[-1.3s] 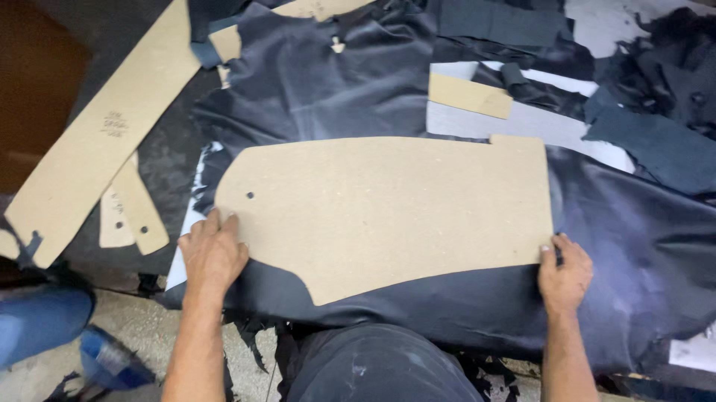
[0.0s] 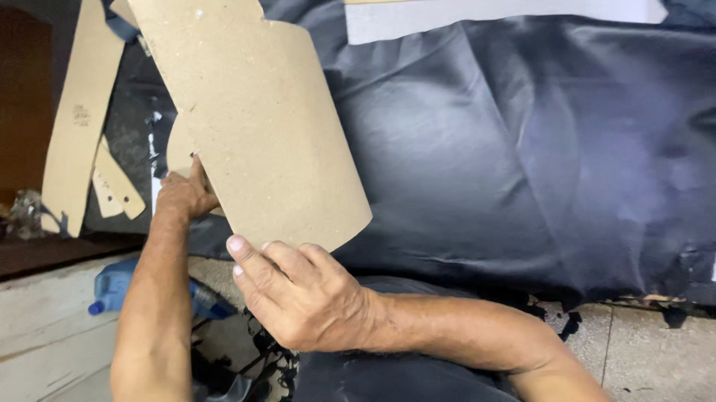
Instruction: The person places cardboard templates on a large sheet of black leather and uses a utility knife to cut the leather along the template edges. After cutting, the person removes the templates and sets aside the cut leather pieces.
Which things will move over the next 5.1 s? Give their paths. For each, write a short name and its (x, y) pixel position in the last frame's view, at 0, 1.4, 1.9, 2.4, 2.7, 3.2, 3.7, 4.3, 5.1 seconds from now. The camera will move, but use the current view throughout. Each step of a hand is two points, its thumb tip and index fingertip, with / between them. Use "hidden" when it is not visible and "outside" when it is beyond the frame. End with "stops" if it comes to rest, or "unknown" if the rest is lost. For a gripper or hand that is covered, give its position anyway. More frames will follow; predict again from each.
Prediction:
large cardboard sleeve template: (268, 140) (367, 136) (364, 133) (365, 138) (368, 134) (363, 145) (339, 127) (239, 154) (349, 129)
left hand: (235, 197)/(197, 152) (253, 203)/(220, 151) (254, 204)/(220, 155) (258, 203)/(225, 153) (260, 202)/(227, 154) (256, 203)/(222, 157) (242, 198)/(204, 142) (245, 202)/(204, 151) (245, 193)/(209, 142)
right hand: (248, 286)/(243, 263) (545, 169)/(547, 154) (539, 170)/(537, 167) (541, 177)/(542, 171) (556, 160)/(557, 155) (546, 155)/(548, 136) (443, 200)/(441, 167) (217, 264)/(219, 248) (505, 175)/(507, 158)

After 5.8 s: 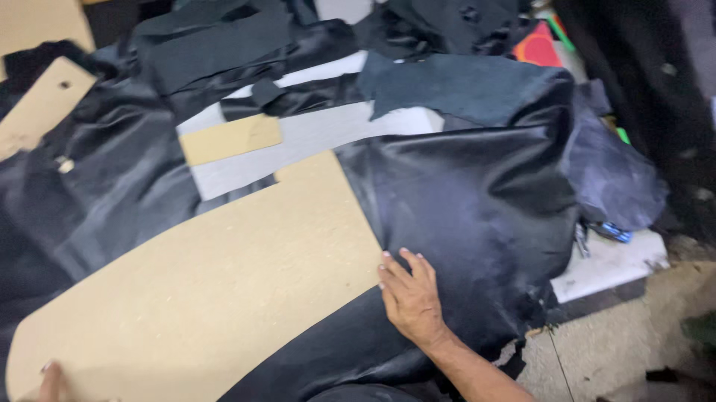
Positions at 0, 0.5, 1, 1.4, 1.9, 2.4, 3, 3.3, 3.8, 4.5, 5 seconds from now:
slim metal utility knife: (582, 240) (488, 203) (410, 172) (357, 150) (362, 172) (399, 273) (217, 345) outside (233, 340) (392, 259) (294, 251)
left hand: (149, 365)/(97, 328) (288, 260)/(272, 215) (365, 231)/(345, 161) (369, 231)/(346, 161) (371, 228)/(351, 159) (366, 230)/(343, 162) (127, 389)/(113, 327) (121, 395)/(112, 322) (104, 398)/(124, 320) (147, 382)/(162, 313) (121, 355)/(102, 308)
right hand: (386, 283)/(383, 267) (623, 253)/(630, 246) (575, 232)/(584, 224) (375, 171)/(373, 152) (381, 199)/(378, 180) (421, 294)/(416, 273) (264, 333)/(252, 327) (175, 378)/(149, 381) (164, 395)/(142, 384) (449, 268)/(415, 253) (320, 250)/(307, 232)

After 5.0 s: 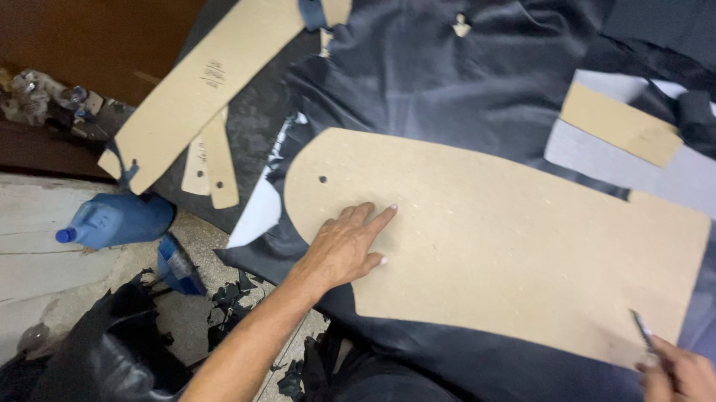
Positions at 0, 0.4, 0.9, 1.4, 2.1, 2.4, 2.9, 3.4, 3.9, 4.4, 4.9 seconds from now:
slim metal utility knife: (646, 335) (368, 133) (347, 126) (577, 201) (660, 213) (686, 169) (425, 183) (306, 158) (335, 139) (364, 124) (364, 233)
left hand: (382, 259)/(392, 203) (367, 208)/(336, 140) (380, 214)/(339, 135) (370, 225)/(337, 148) (373, 227)/(345, 150) (383, 227)/(348, 151) (383, 227)/(347, 165) (374, 223)/(354, 179) (372, 226)/(351, 171) (375, 223)/(349, 167) (346, 168)/(358, 161)
right hand: (625, 333)/(630, 306) (395, 151)/(377, 136) (369, 138)/(351, 121) (609, 234)/(588, 200) (711, 221)/(658, 205) outside/(682, 166) (441, 189)/(429, 177) (315, 178)/(299, 174) (347, 160)/(320, 148) (373, 127)/(354, 120) (368, 246)/(370, 228)

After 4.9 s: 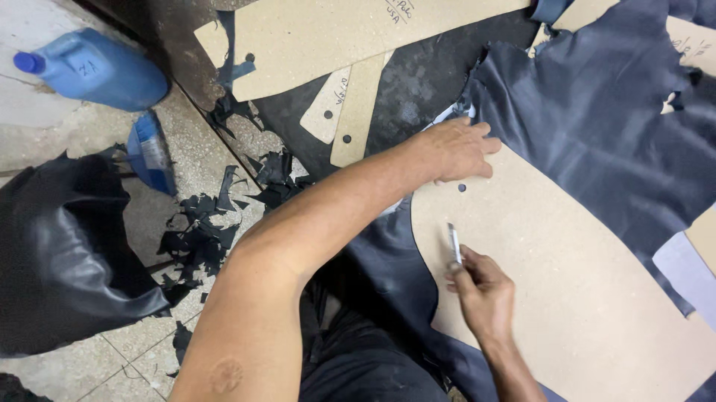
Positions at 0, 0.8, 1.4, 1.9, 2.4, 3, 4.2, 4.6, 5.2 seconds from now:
slim metal utility knife: (456, 248) (401, 252) (411, 273) (427, 297) (404, 299) outside hidden hidden (475, 396)
black leather sleeve piece: hidden hidden hidden hidden hidden hidden (580, 367) (580, 367) (555, 333)
left hand: (471, 174)/(480, 172) (490, 186)/(486, 171) (457, 185)/(471, 183) (453, 147)/(482, 146) (426, 113)/(464, 106) (417, 182)/(425, 156) outside/(534, 394) (486, 295)/(519, 251) (476, 170)/(478, 148)
right hand: (459, 265)/(462, 245) (408, 211)/(413, 207) (409, 276)/(412, 272) (425, 300)/(430, 297) (408, 306)/(411, 298) outside outside unknown

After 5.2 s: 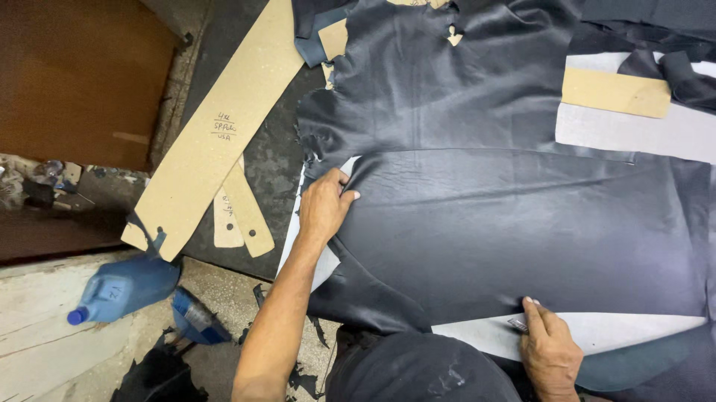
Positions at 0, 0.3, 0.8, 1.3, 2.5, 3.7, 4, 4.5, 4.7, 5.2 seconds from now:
slim metal utility knife: (521, 324) (540, 309) (532, 341) (460, 267) (621, 272) outside stops
black leather sleeve piece: (515, 234) (524, 224) (530, 274) (566, 268) (449, 235) (494, 243) (500, 243) (536, 261) (531, 249) (516, 247)
left hand: (354, 192)/(342, 180) (359, 183)/(353, 179) (385, 184)/(381, 180) (412, 247)/(407, 239) (277, 192)/(250, 182) (387, 258)/(399, 245) (388, 234)/(382, 228) (389, 212)/(390, 197) (382, 186)/(381, 171) (347, 5)/outside
right hand: (532, 328)/(525, 297) (544, 310)/(546, 297) (534, 341)/(528, 318) (452, 267)/(448, 261) (595, 276)/(632, 264) (656, 321)/(674, 335) (709, 310)/(714, 320) (585, 291)/(608, 277) (447, 267)/(457, 229) (426, 242)/(444, 202)

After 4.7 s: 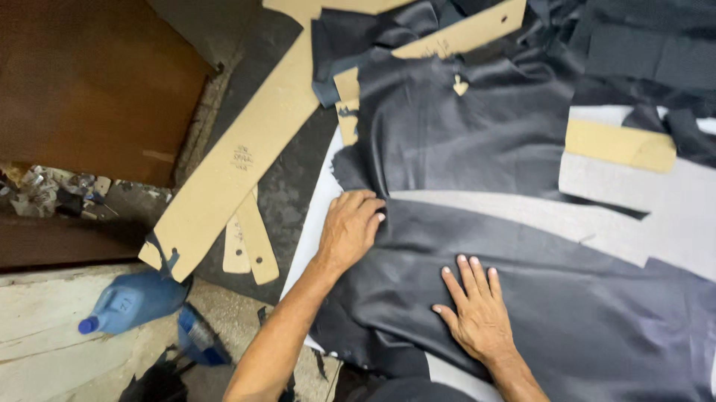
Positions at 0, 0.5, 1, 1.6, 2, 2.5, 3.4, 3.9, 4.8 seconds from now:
black leather sleeve piece: (526, 296) (511, 292) (511, 292) (511, 292) (511, 292) (511, 292) (511, 292) (511, 327) (510, 395)
black leather sleeve piece with blue-grey suede back: (369, 36) (381, 20) outside (480, 289) (525, 396) outside (557, 362) (528, 349) (588, 363)
left hand: (381, 219)/(381, 205) (365, 46)/(370, 22) outside outside outside outside (403, 392)/(397, 334) (389, 303)/(396, 272) (470, 321)/(458, 302)
right hand: (439, 306)/(452, 268) (421, 277)/(442, 239) (420, 271)/(441, 237) (520, 350)/(511, 324) outside outside outside outside/(655, 398) (672, 381)/(680, 372)

